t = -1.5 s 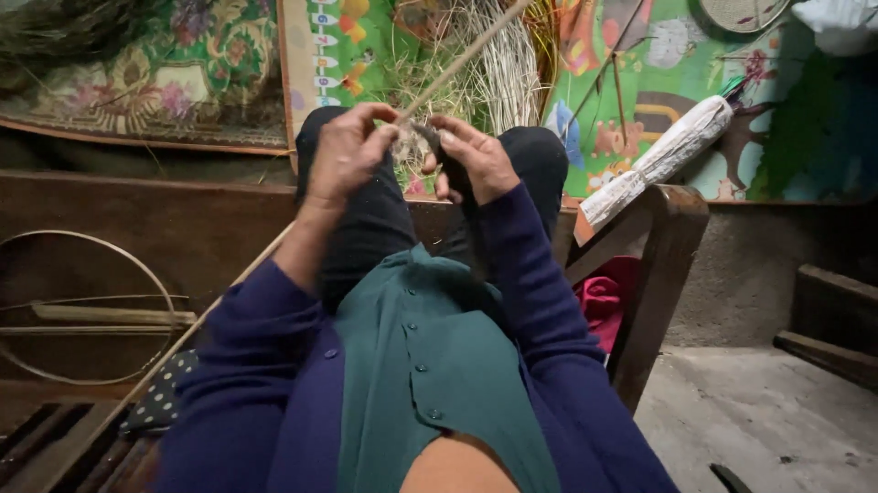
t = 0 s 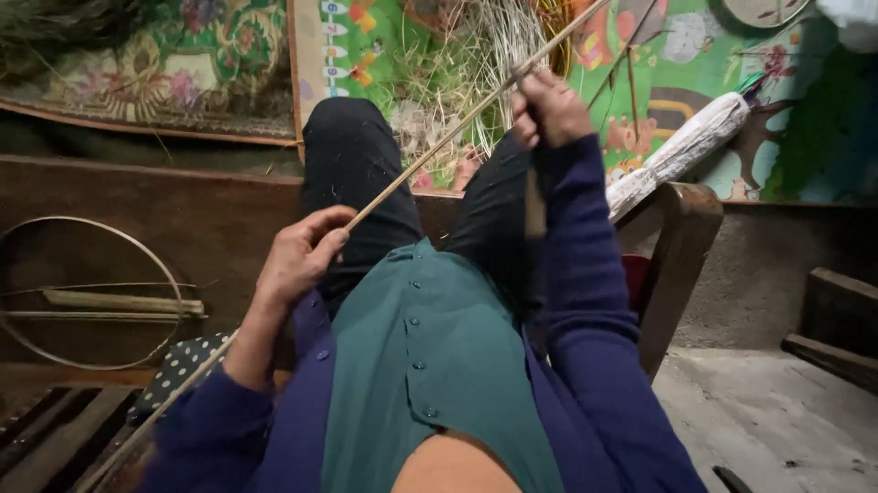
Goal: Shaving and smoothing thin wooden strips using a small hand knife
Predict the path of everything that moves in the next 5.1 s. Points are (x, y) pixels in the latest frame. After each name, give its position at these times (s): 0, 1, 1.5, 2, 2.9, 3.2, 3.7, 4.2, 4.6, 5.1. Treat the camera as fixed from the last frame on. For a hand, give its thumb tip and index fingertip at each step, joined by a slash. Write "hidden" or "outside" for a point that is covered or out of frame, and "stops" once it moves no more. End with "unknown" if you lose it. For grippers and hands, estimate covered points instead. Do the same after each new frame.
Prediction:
long thin wooden strip: (370, 205) (385, 208) (392, 200) (383, 208) (372, 196) (372, 209) (328, 235) (351, 211) (351, 212) (359, 207)
small dark hand knife: (531, 151) (494, 173) (440, 220) (488, 166) (426, 230) (464, 178) (518, 135) (417, 233) (453, 175) (494, 153)
left hand: (345, 232)/(356, 220) (354, 239)/(365, 222) (379, 214)/(389, 210) (355, 236)/(370, 235) (371, 206)/(374, 202) (362, 223)/(366, 214) (314, 254)/(320, 246) (359, 209)/(358, 198) (352, 217)/(353, 203) (343, 228)/(349, 218)
right hand: (519, 79)/(508, 82) (477, 133)/(466, 125) (418, 178)/(409, 182) (472, 130)/(461, 124) (394, 184)/(385, 185) (445, 142)/(442, 149) (504, 67)/(495, 71) (383, 189)/(376, 182) (431, 135)/(422, 128) (467, 82)/(448, 87)

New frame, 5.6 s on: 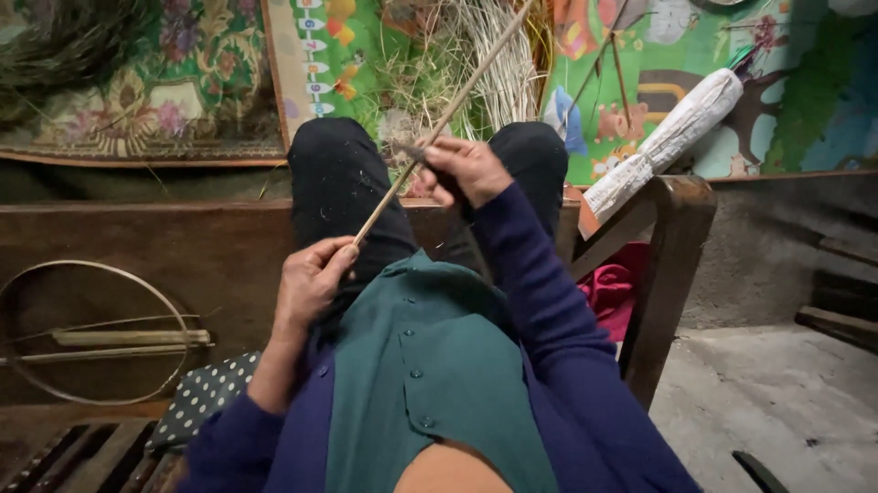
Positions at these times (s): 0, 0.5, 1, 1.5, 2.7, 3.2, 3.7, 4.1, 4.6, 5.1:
long thin wooden strip: (361, 237) (319, 257) hidden hidden (430, 121) (465, 101) (460, 110) (453, 98) (434, 128) (436, 129)
small dark hand knife: (456, 194) (526, 130) (579, 120) (478, 172) (627, 92) (462, 187) (442, 217) (454, 191) (493, 148) (455, 184)
left hand: (352, 251)/(357, 243) (289, 288)/(296, 276) (53, 322)/(93, 321) unknown
right hand: (427, 153)/(419, 150) (512, 80)/(496, 72) (587, 34)/(581, 43) (462, 134)/(456, 123) (638, 29)/(630, 41) (442, 148)/(433, 162) (417, 179)/(402, 170) (424, 154)/(412, 147) (461, 99)/(460, 108) (432, 150)/(431, 153)

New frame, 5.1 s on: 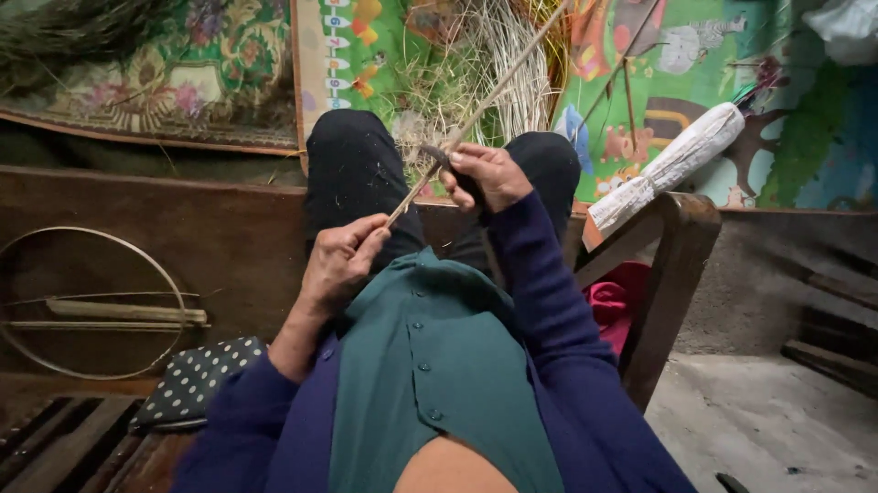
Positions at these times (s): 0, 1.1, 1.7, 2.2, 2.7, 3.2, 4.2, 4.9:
long thin wooden strip: (460, 137) (400, 176) (362, 213) (301, 236) (149, 189) (343, 201) (332, 219) (314, 184)
small dark hand knife: (472, 192) (493, 175) (459, 193) (532, 115) (492, 187) (441, 177) (469, 157) (618, 97)
left hand: (384, 231)/(391, 221) (317, 258)/(326, 245) (374, 206)/(382, 202) (275, 258)/(284, 252) (149, 204)/(152, 192) (382, 164)/(389, 157) (349, 206)/(353, 199) (191, 260)/(198, 250)
right hand: (453, 157)/(451, 159) (481, 109)/(477, 115) (434, 145)/(433, 143) (518, 56)/(513, 57) (459, 139)/(469, 138) (421, 142)/(412, 132) (448, 110)/(442, 107) (622, 2)/(625, 21)

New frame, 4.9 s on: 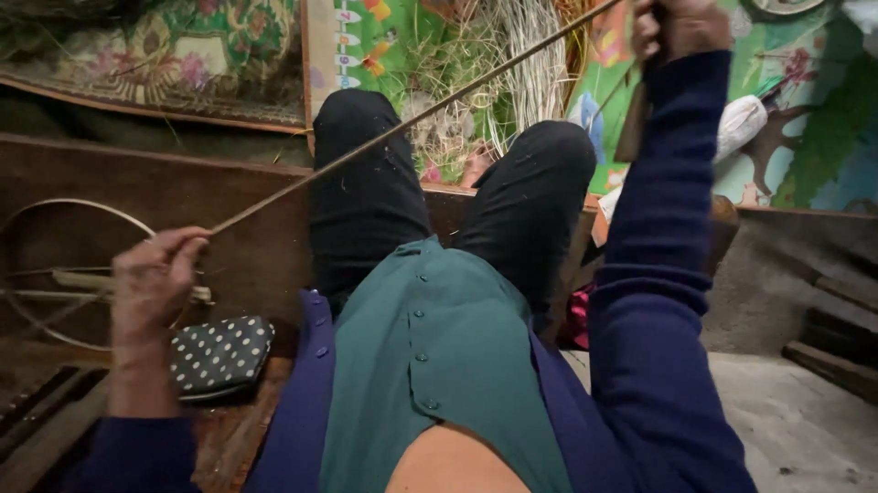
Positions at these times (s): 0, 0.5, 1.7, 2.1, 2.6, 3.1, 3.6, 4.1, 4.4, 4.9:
long thin wooden strip: (322, 171) (344, 197) (332, 221) (243, 204) (315, 215) (336, 193) (295, 190) (244, 261) (275, 235) (275, 236)
small dark hand knife: (641, 89) (441, 195) (601, 100) (619, 130) (406, 215) (484, 146) (562, 104) (469, 167) (508, 163) (549, 168)
left hand: (197, 244)/(205, 235) (361, 177)/(367, 161) (260, 269)/(269, 256) (202, 248)/(203, 237) (347, 185)/(345, 178) (290, 230)/(292, 223) (184, 259)/(186, 251) (376, 177)/(380, 168) (443, 148)/(442, 142) (434, 141)/(447, 126)
right hand: outside/(654, 8) (414, 155)/(400, 129) (598, 48)/(588, 54) (623, 46)/(636, 20) (372, 162)/(363, 149) (465, 100)/(452, 93) (554, 56)/(555, 65) (460, 114)/(458, 115) (497, 115)/(492, 113) (541, 110)/(536, 93)

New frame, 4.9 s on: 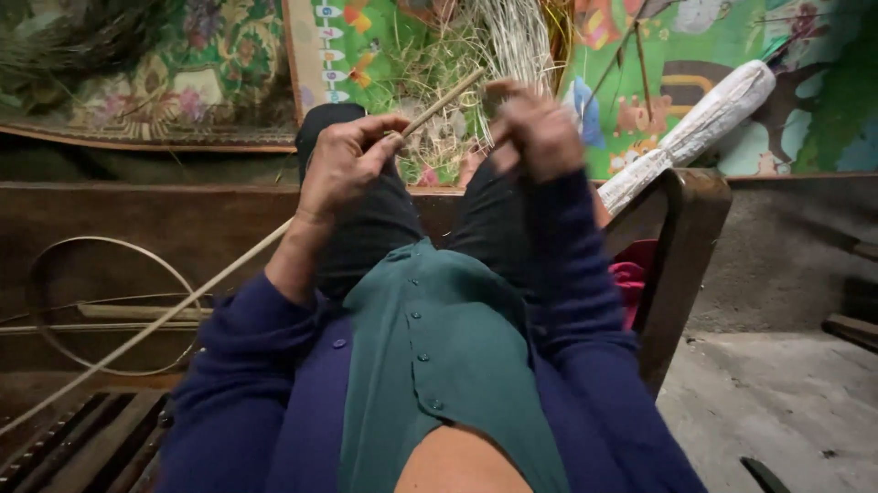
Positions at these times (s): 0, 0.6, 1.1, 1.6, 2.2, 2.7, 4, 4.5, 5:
long thin wooden strip: (250, 252) (259, 246) (270, 249) (297, 231) (303, 225) (302, 227) (292, 238) (291, 227) (286, 231)
small dark hand knife: (521, 157) (513, 149) (505, 150) (493, 177) (497, 172) (505, 162) (523, 154) (524, 155) (510, 166)
left hand: (398, 143)/(410, 126) (411, 155)/(427, 148) (429, 149)/(441, 115) (459, 131)/(500, 101) (487, 123)/(490, 118) (491, 114)/(487, 129) (507, 114)/(499, 136) (504, 112)/(490, 143) (473, 116)/(512, 90)
right hand: (505, 99)/(499, 83) (511, 105)/(498, 98) (507, 115)/(517, 71) (495, 138)/(533, 75) (507, 129)/(536, 77) (514, 119)/(526, 76) (522, 110)/(517, 86) (527, 113)/(517, 89) (508, 122)/(534, 58)

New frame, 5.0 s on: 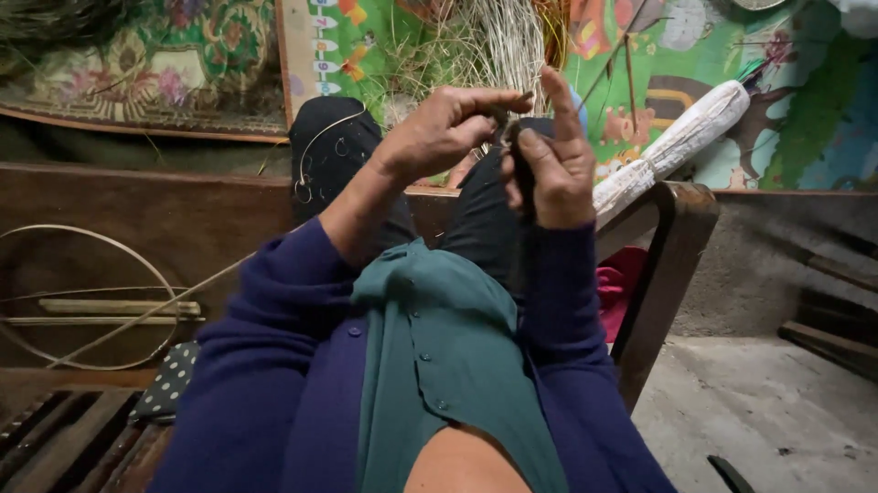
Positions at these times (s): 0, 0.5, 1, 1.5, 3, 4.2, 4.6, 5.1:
long thin wooden strip: (291, 230) (294, 235) (295, 234) (289, 243) (290, 239) (283, 237) (257, 262) (242, 270)
small dark hand knife: (523, 175) (517, 161) (537, 141) (524, 169) (514, 171) (518, 170) (528, 161) (538, 172)
left hand: (488, 123)/(528, 100) (508, 123)/(496, 147) (505, 103)/(516, 104) (495, 132)/(531, 109) (512, 120)/(496, 151) (493, 104)/(517, 80) (512, 118)/(531, 88) (516, 122)/(529, 109)
right hand: (524, 132)/(554, 70) (521, 121)/(528, 88) (550, 108)/(555, 73) (522, 128)/(532, 86) (524, 125)/(533, 88) (521, 124)/(538, 70) (532, 121)/(531, 90) (533, 123)/(520, 98)

